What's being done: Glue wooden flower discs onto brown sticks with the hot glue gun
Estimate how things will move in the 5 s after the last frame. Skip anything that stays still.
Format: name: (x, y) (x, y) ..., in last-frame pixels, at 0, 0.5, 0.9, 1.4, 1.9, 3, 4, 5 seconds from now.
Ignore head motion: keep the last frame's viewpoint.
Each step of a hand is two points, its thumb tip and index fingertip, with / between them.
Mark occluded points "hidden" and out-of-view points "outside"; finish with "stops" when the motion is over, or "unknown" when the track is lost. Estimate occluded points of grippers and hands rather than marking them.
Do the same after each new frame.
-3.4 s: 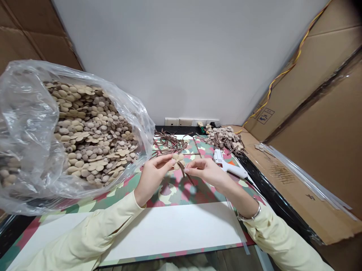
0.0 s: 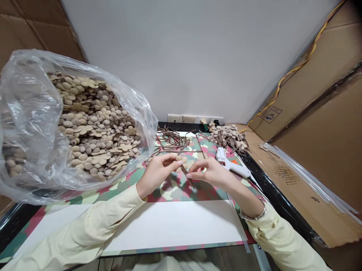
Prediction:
left hand: (183, 161)/(184, 164) (184, 162)/(186, 163) (185, 165)/(186, 165) (188, 167)/(186, 162) (187, 173)/(187, 178) (184, 165)/(181, 173) (179, 158)/(184, 162) (188, 168)/(191, 171)
right hand: (188, 176)/(189, 179) (189, 176)/(191, 180) (191, 178)/(189, 176) (188, 168)/(185, 169) (191, 164)/(190, 164) (189, 170)/(183, 174) (184, 172)/(187, 169) (190, 159)/(188, 160)

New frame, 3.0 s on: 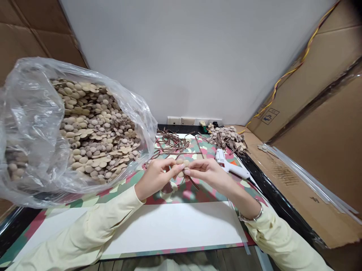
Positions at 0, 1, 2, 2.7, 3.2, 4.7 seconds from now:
beige flower with brown stick stems: (183, 165) (178, 164) (182, 159) (203, 142) hidden hidden
left hand: (183, 167)/(181, 175) (178, 160)/(183, 164) (187, 170)/(190, 173) (196, 189)/(194, 195) (187, 194)/(184, 205) (179, 197)/(189, 194)
right hand: (188, 171)/(182, 176) (183, 173)/(186, 170) (189, 161)/(187, 162) (208, 146)/(205, 146) unknown

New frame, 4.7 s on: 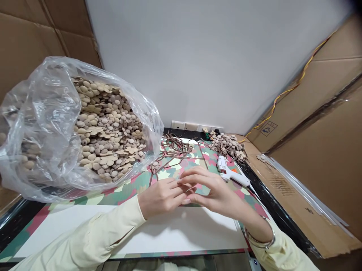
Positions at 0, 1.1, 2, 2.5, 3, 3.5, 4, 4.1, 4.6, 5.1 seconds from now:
white hot glue gun: (228, 172) (228, 172) (228, 172) (228, 172) (228, 172) (228, 172) (228, 172) (228, 172) (225, 173) (263, 154)
left hand: (186, 199)/(196, 196) (187, 190)/(197, 176) (177, 167)/(190, 168) (177, 167)/(190, 167) (179, 169)/(191, 169) (186, 180)/(194, 171) (157, 160)/(161, 158) (139, 146)/(139, 147) (128, 149)/(126, 146) (155, 146)/(155, 142)
right hand: (187, 197)/(181, 188) (187, 189)/(187, 195) (193, 177)/(194, 174) (201, 168)/(204, 172) (195, 177)/(196, 181) (203, 167)/(206, 169) unknown

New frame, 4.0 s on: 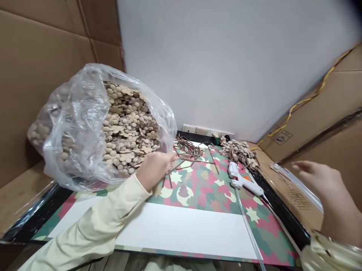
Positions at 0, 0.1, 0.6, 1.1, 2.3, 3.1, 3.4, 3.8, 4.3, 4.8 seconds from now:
white hot glue gun: (240, 180) (240, 180) (239, 179) (289, 161) (236, 176) (231, 177) stops
beige wooden flower disc: hidden hidden hidden (173, 145) (190, 168) (189, 171) (190, 170) (191, 169) stops
left hand: (173, 161)/(175, 159) (157, 145)/(155, 147) (144, 148)/(142, 145) (174, 146)/(173, 144) (190, 169)/(188, 167) (190, 169)/(190, 169) (190, 169)/(191, 169) (190, 169)/(192, 168) (190, 168)/(191, 167) (191, 168)/(191, 165)

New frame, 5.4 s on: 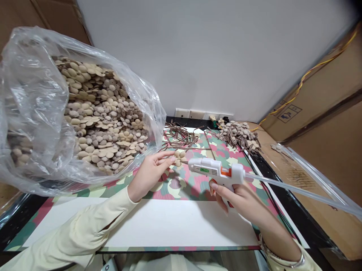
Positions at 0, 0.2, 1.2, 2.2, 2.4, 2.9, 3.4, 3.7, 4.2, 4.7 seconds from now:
white hot glue gun: (221, 172) (221, 172) (222, 171) (221, 172) (221, 172) (220, 173) (221, 172) (236, 166) (237, 166) (234, 152)
beige wooden flower disc: (179, 157) (179, 157) (179, 158) (176, 157) (176, 157) (178, 158) (177, 158) (176, 156) (171, 150) (165, 146)
left hand: (177, 158)/(178, 153) (176, 157)/(177, 152) (178, 158)/(181, 160) (175, 157)/(179, 162) (175, 157)/(179, 162) (175, 157)/(180, 163) (174, 157)/(178, 163) (173, 155)/(177, 161) (169, 150)/(173, 153) (166, 146)/(164, 148)
right hand: (213, 184)/(229, 211) (213, 184)/(228, 211) (214, 183)/(230, 210) (214, 184)/(230, 209) (214, 184)/(231, 210) (213, 185)/(230, 209) (213, 185)/(229, 207) (223, 177)/(233, 197) (237, 169)/(238, 163) unknown

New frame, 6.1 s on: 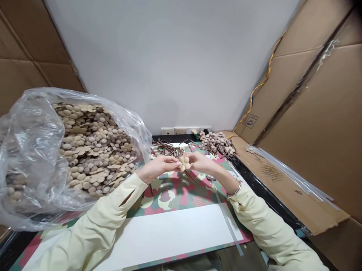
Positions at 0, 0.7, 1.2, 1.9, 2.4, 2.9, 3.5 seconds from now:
beige wooden flower disc: (184, 163) (182, 161) (181, 163) (181, 162) (180, 165) (180, 166) (177, 157)
left hand: (185, 165)/(184, 168) (180, 163)/(180, 165) (181, 164)/(181, 168) (181, 161)/(181, 164) (178, 165)/(178, 167) (179, 166)/(178, 170) (177, 157)/(177, 160)
right hand: (183, 169)/(189, 169) (181, 172)/(182, 166) (184, 173)/(184, 175) (182, 172)/(185, 177) (182, 174)/(186, 180) stops

